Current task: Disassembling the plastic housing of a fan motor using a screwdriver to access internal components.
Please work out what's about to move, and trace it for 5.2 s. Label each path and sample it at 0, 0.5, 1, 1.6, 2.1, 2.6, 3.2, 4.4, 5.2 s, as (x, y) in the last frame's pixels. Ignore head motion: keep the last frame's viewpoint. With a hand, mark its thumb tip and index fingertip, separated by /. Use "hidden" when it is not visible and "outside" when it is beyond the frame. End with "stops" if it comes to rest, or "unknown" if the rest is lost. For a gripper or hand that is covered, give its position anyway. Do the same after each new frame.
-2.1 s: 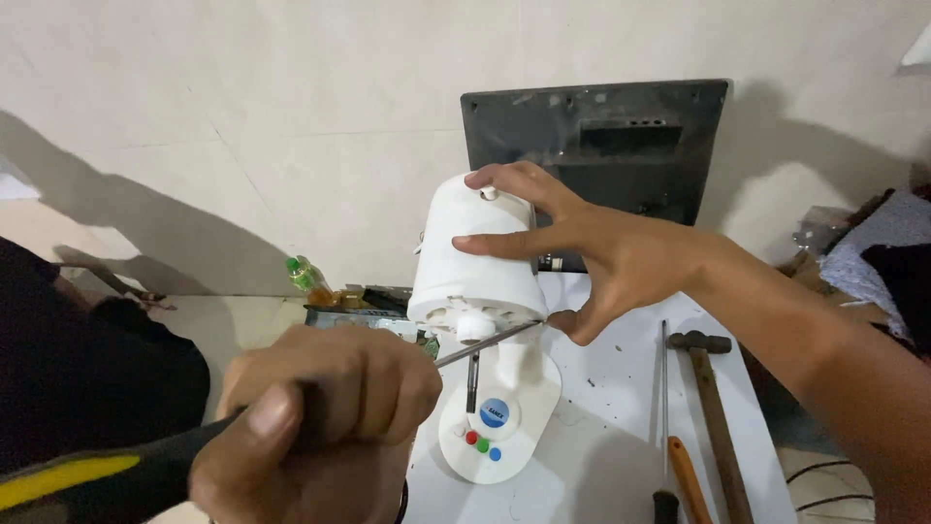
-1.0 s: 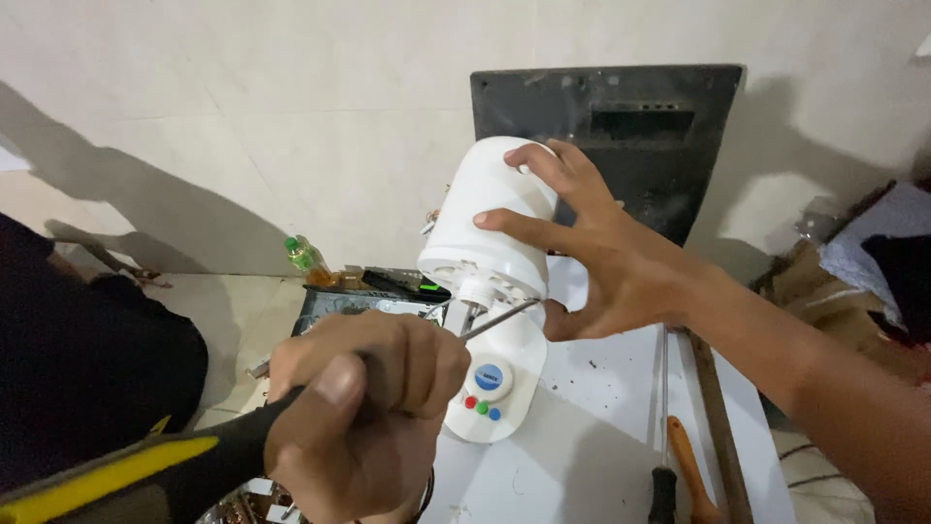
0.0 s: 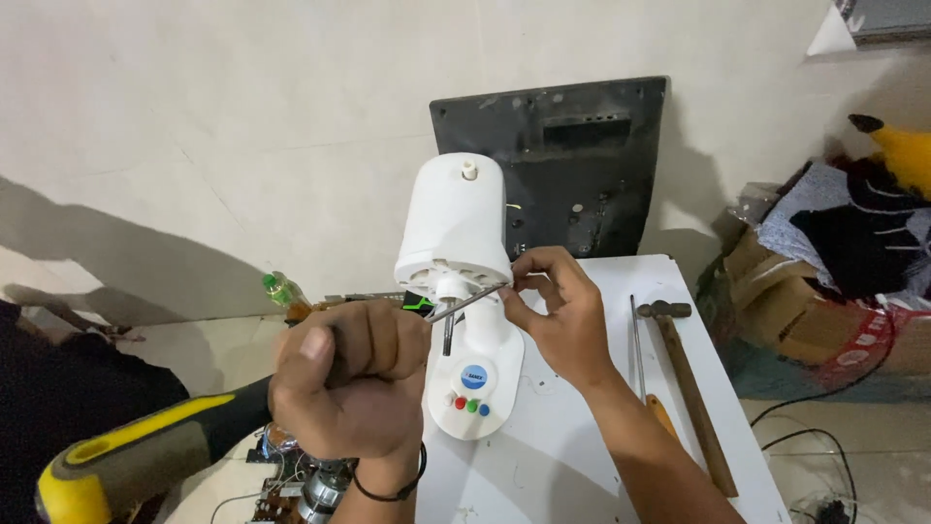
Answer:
yellow and black flathead screwdriver: (298, 378) (299, 373) (295, 377) (286, 384) (287, 389) (283, 390) (292, 410) (552, 503) (588, 465)
white table fan body with motor: (470, 323) (470, 323) (470, 323) (470, 323) (470, 323) (470, 323) (470, 323) (470, 323) (478, 341)
left hand: (325, 341)/(326, 384) (322, 345)/(321, 385) (315, 355)/(320, 393) (316, 365)/(317, 401) (310, 362)/(312, 400) (302, 355)/(308, 395) (302, 405)/(310, 433) outside (467, 319)/(446, 257)
right hand: (503, 300)/(515, 274) (502, 310)/(514, 289) (508, 312)/(512, 287) (506, 311)/(512, 291) (511, 313)/(512, 291) (511, 310)/(514, 289) (497, 308)/(509, 291) (564, 480)/(520, 442) (575, 447)/(563, 400)

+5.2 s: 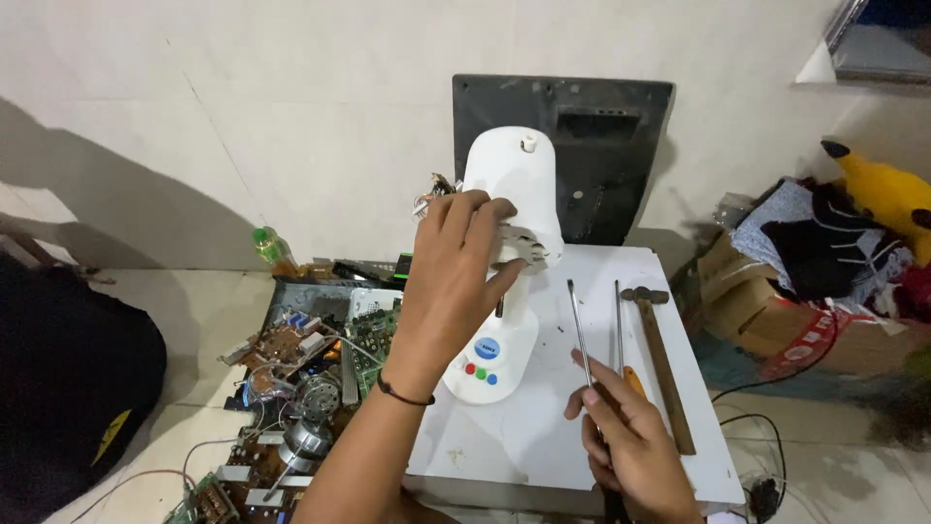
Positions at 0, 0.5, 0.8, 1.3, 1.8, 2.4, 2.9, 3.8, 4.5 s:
yellow and black flathead screwdriver: (596, 412) (595, 421) (613, 408) (613, 370) (597, 365) (554, 369) (532, 380) (639, 310) (651, 262)
white table fan body with motor: (502, 298) (496, 296) (496, 296) (496, 296) (492, 283) (489, 283) (497, 292) stops
white plastic motor cover: (514, 182) (504, 183) (504, 183) (504, 183) (495, 182) (499, 174) (503, 182) (497, 170) (501, 172)
left hand: (515, 267)/(509, 206) (468, 269)/(442, 233) (507, 307)/(499, 284) (506, 280)/(510, 280) (535, 275)/(512, 243) (521, 273)/(516, 254) (511, 272)/(509, 252) (526, 268)/(522, 271) (536, 280)/(525, 259)
right hand: (587, 395)/(575, 357) (586, 380)/(568, 346) (596, 386)/(583, 339) (585, 342)/(572, 290) (558, 314)/(539, 268) (529, 309)/(528, 264) (530, 317)/(537, 261) (563, 280)/(529, 268) (552, 261)/(548, 272)

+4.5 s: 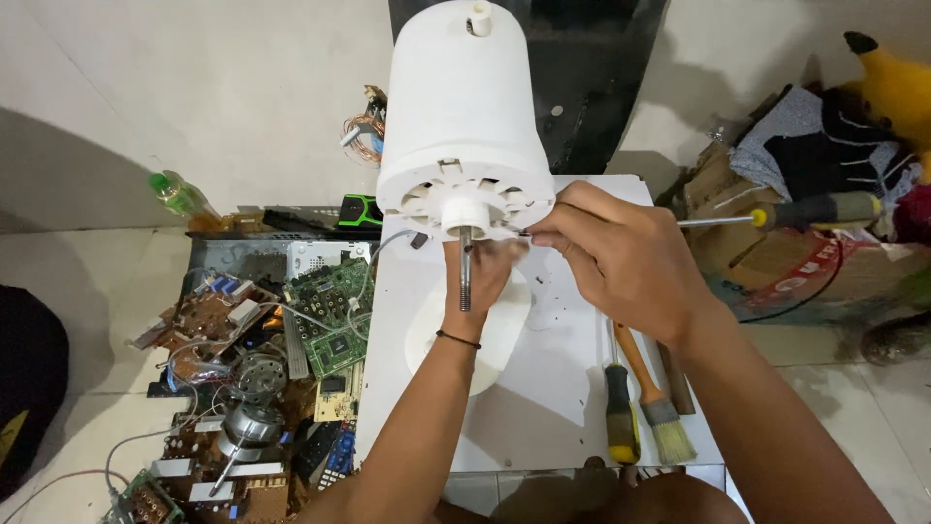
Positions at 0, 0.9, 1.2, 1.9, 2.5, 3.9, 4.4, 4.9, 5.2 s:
yellow and black flathead screwdriver: (698, 223) (702, 192) (674, 317) (563, 374) (585, 396) (633, 365) (631, 371) (584, 417) (576, 418)
white table fan body with motor: (468, 250) (468, 253) (471, 255) (470, 259) (476, 257) (492, 253) (487, 252) stops
white plastic motor cover: (463, 90) (452, 96) (467, 96) (503, 114) (499, 103) (481, 127) (492, 127) (476, 139) (471, 148)
left hand: (517, 239)/(501, 212) (517, 238)/(475, 187) (515, 245)/(480, 191) (523, 229)/(482, 187) (497, 213)/(437, 171) (471, 221)/(473, 191) (491, 232)/(481, 183) (508, 239)/(448, 168) (515, 250)/(457, 176)
right hand: (547, 224)/(541, 240) (538, 217)/(543, 233) (557, 237)/(548, 240) (510, 269)/(527, 269) (529, 267)/(544, 251) (532, 285)/(520, 246) (528, 277)/(518, 256) (536, 273)/(515, 270) (546, 271)/(520, 268)

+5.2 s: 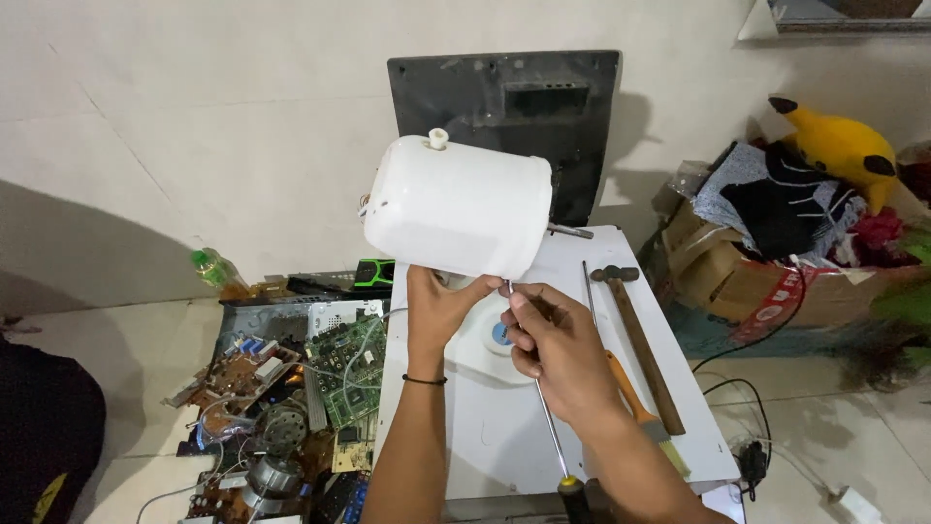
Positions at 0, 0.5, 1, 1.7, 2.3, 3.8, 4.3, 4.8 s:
yellow and black flathead screwdriver: (550, 418) (524, 418) (532, 411) (593, 429) (592, 385) (744, 427) hidden hidden
white table fan body with motor: (473, 291) (466, 290) (474, 297) (481, 301) (493, 295) (497, 282) stops
white plastic motor cover: (458, 207) (459, 205) (466, 223) (458, 227) (472, 218) (375, 166) (327, 335) (387, 408)
left hand: (500, 286)/(449, 229) (505, 294)/(453, 226) (508, 292)/(462, 249) (500, 299)/(454, 248) (503, 286)/(454, 240) (280, 197)/(302, 157) (237, 368)/(259, 318) (316, 427)/(366, 393)
right hand: (518, 297)/(499, 297) (511, 295)/(495, 298) (523, 288)/(499, 306) (547, 309)/(527, 323) (541, 303)/(573, 246) (726, 423)/(698, 423) unknown

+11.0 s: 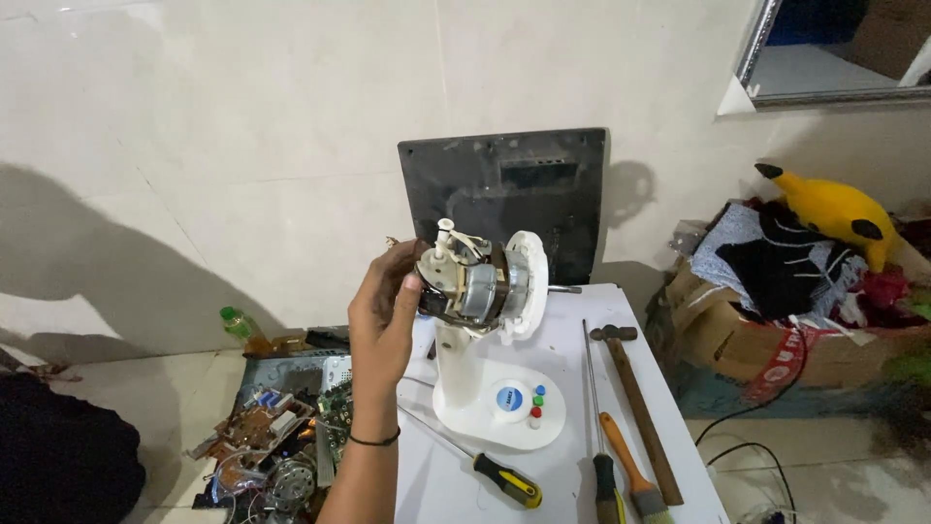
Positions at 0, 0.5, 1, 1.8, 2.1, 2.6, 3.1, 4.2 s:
left hand: (417, 275)/(418, 244) (495, 357)/(417, 289) (482, 341)/(458, 317) (482, 342)/(462, 314) (482, 344)/(463, 315) (481, 346)/(460, 314) (470, 338)/(451, 316) (472, 338)/(438, 309)

